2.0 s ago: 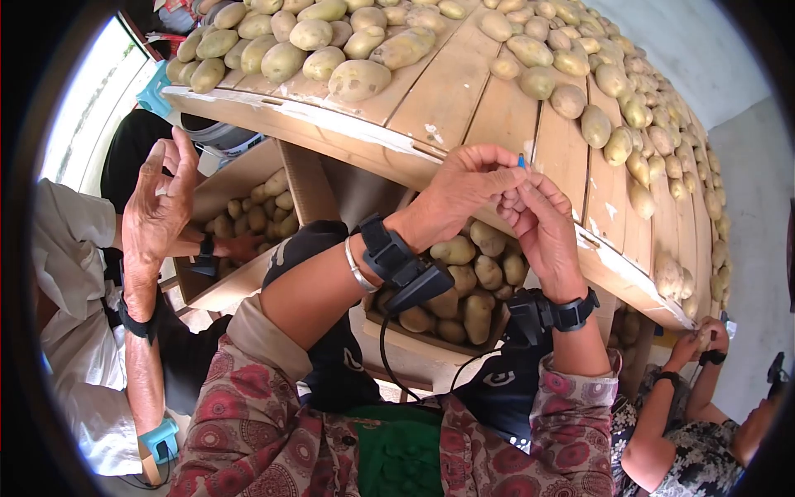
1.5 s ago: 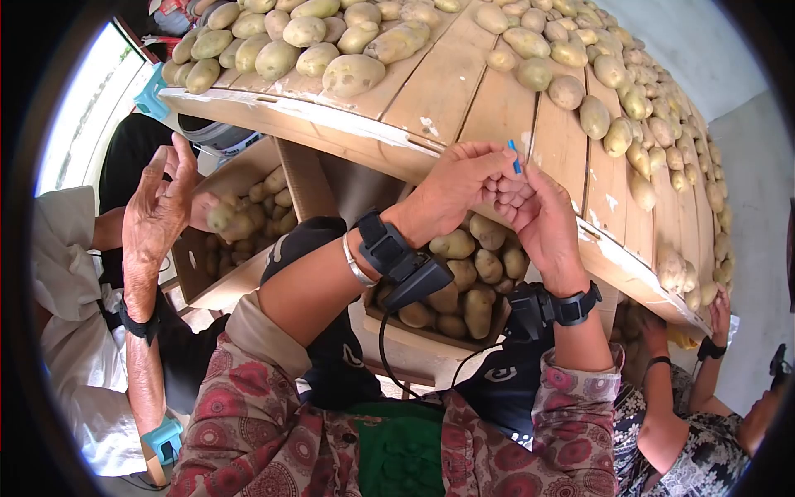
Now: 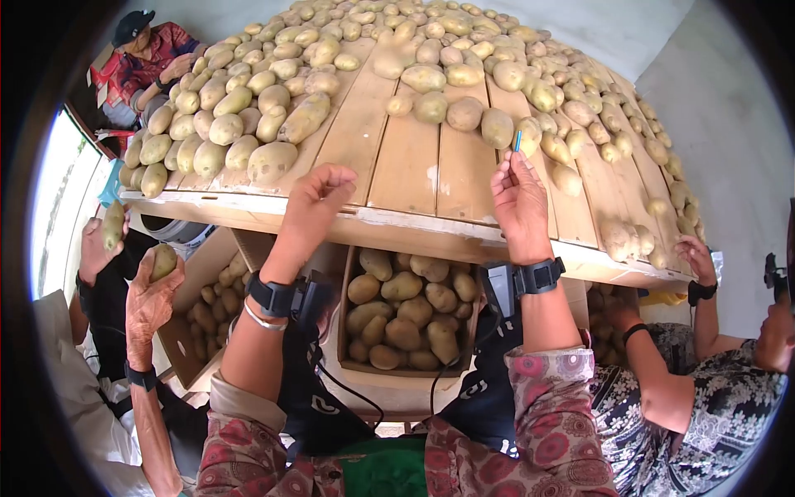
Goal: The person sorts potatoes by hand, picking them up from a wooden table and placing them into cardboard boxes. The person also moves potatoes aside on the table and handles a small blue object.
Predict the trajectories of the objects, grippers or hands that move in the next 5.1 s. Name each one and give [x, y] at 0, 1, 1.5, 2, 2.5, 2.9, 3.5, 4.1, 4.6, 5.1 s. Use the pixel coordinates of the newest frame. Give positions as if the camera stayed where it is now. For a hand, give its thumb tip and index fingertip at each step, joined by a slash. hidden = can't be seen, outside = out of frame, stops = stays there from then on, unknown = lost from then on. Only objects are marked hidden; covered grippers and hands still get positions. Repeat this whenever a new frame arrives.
small blue stick: [517, 142] [388, 139] [366, 142] [436, 126] [572, 152] [559, 142] [557, 144] [525, 149] [552, 274] hidden
left hand: [349, 184]/[352, 177] [351, 232]/[355, 200] [389, 253]/[374, 191] [396, 253]/[385, 192] [383, 257]/[391, 192] [380, 248]/[392, 187] [379, 239]/[398, 184] [365, 238]/[386, 187] [373, 225]/[381, 191] [369, 228]/[392, 183]
right hand: [518, 156]/[516, 151] [397, 152]/[397, 145] [382, 155]/[378, 148] [446, 148]/[440, 134] [571, 166]/[570, 160] [562, 158]/[564, 153] [559, 160]/[563, 156] [536, 163]/[537, 153] [558, 257]/[555, 255] [548, 219]/[545, 220]

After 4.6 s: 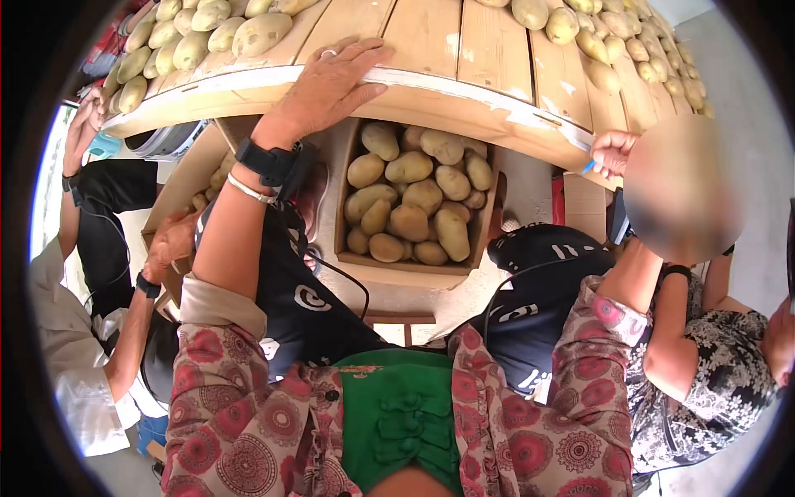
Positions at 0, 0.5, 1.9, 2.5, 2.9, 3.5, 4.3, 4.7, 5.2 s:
left hand: [378, 86]/[389, 48] [373, 92]/[404, 41] [380, 49]/[391, 52] [379, 48]/[392, 51] [380, 45]/[395, 46] [392, 41]/[405, 42] [384, 44]/[396, 46] [389, 43]/[401, 43] [390, 38]/[403, 39]
right hand: [599, 148]/[594, 147] [587, 107]/[582, 108] [504, 96]/[507, 101] [503, 97]/[508, 102] [512, 93]/[516, 98] [517, 92]/[521, 95] [504, 97]/[508, 101] [505, 96]/[508, 100] [608, 61]/[623, 49]

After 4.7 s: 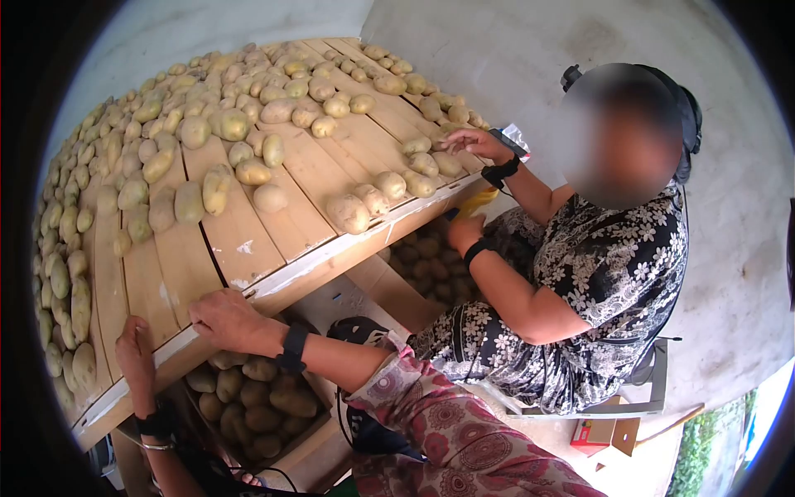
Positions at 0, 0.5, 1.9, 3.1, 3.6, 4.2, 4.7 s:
round pale potato: [270, 198] hidden [264, 210] [238, 405] hidden hidden hidden
left hand: [135, 332]/[140, 326] [133, 329]/[139, 322] [133, 326]/[140, 321] [123, 350]/[127, 348] [121, 355]/[123, 347] [134, 340]/[138, 330] [131, 352]/[132, 344]
right hand: [201, 321]/[205, 320] [234, 208]/[235, 184] [264, 228]/[259, 204] [240, 416]/[223, 402] [240, 418]/[235, 414] [202, 395]/[201, 394] [203, 210]/[204, 188]

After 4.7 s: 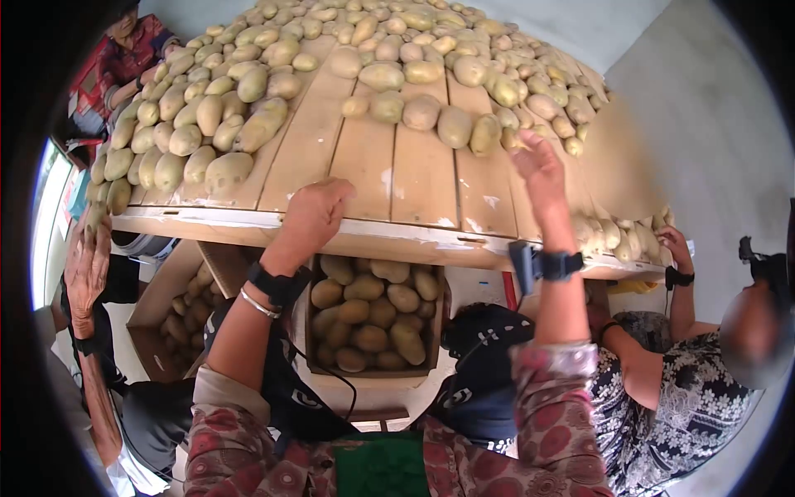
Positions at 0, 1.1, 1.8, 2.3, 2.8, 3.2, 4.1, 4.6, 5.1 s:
long yellow potato: [484, 134] [491, 214] [430, 265] [394, 295] stops
oval tan potato: [512, 140] [506, 175] hidden hidden hidden hidden hidden hidden hidden
left hand: [335, 199]/[346, 194] [301, 211]/[305, 212] [304, 213]/[313, 209] [303, 206]/[314, 203] [331, 208]/[347, 204] [332, 204]/[349, 201] [338, 201]/[350, 200] unknown
right hand: [510, 150]/[515, 133] [464, 205]/[493, 179] [384, 298]/[376, 286] [425, 301]/[422, 287] [519, 228]/[515, 221] [515, 230]/[513, 224] [513, 234]/[512, 228] unknown

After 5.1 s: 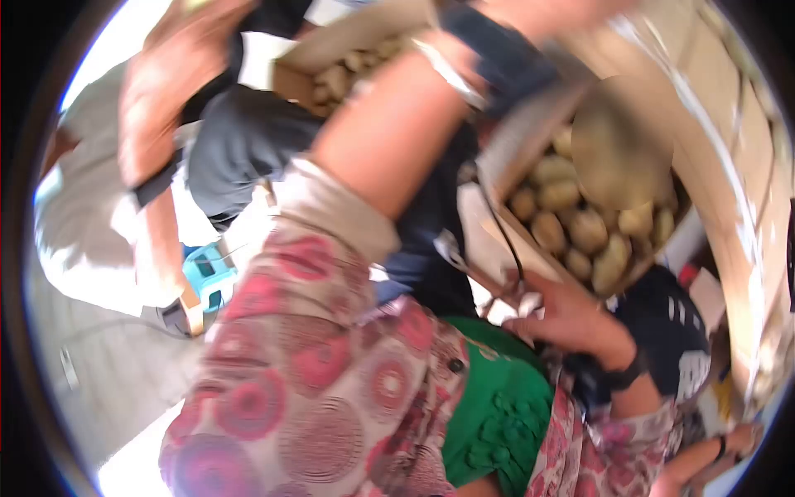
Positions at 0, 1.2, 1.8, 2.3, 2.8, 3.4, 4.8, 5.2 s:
pinkish-brown potato: hidden hidden hidden hidden [758, 102] [747, 150] [757, 172] [750, 165]
oblong greenish-tan potato: hidden hidden hidden hidden [771, 151] hidden [782, 225] [778, 215]
left hand: outside outside [696, 42]/[715, 51] [659, 14]/[672, 19] [669, 27]/[678, 29] unknown
right hand: [501, 319]/[492, 293] [508, 275]/[502, 268] unknown

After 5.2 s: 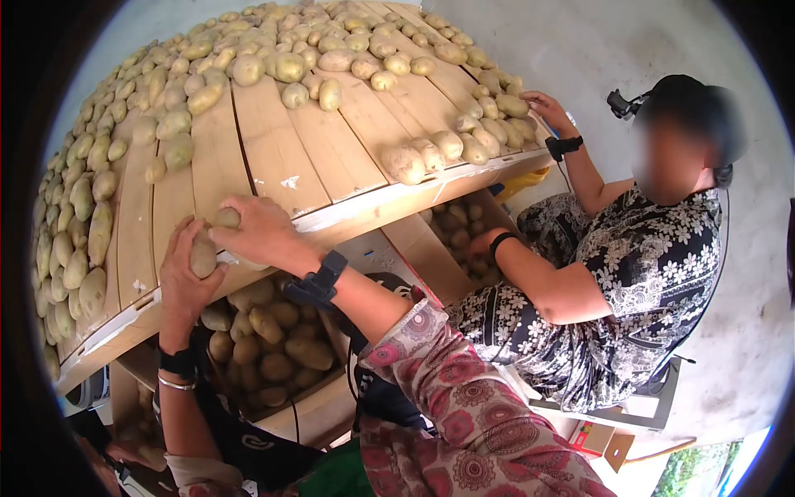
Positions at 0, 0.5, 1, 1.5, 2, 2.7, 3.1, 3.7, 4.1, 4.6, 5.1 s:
pinkish-brown potato: [202, 253] [201, 256] [207, 263] [199, 371] [305, 336] hidden hidden hidden hidden hidden hidden
oblong greenish-tan potato: [232, 225] [229, 232] [240, 242] [254, 230] [245, 233] [232, 248] [235, 245] [252, 221] [250, 223] [243, 230] [241, 237]
left hand: [215, 268]/[199, 219] [213, 270]/[198, 222] [212, 269]/[202, 236] [216, 388]/[200, 352] [315, 357]/[305, 325] [330, 338]/[329, 309] [342, 344]/[319, 310] [344, 334]/[349, 303] [345, 337]/[348, 305] [337, 333]/[327, 306] [335, 321]/[321, 299]
right hand: [217, 237]/[228, 211] [213, 232]/[223, 211] [222, 250]/[221, 226] [226, 248]/[230, 211] [222, 248]/[226, 206] [221, 267]/[223, 225] [234, 270]/[227, 221] [250, 254]/[242, 197] [250, 256]/[240, 201] [245, 262]/[236, 205] [243, 265]/[235, 208]

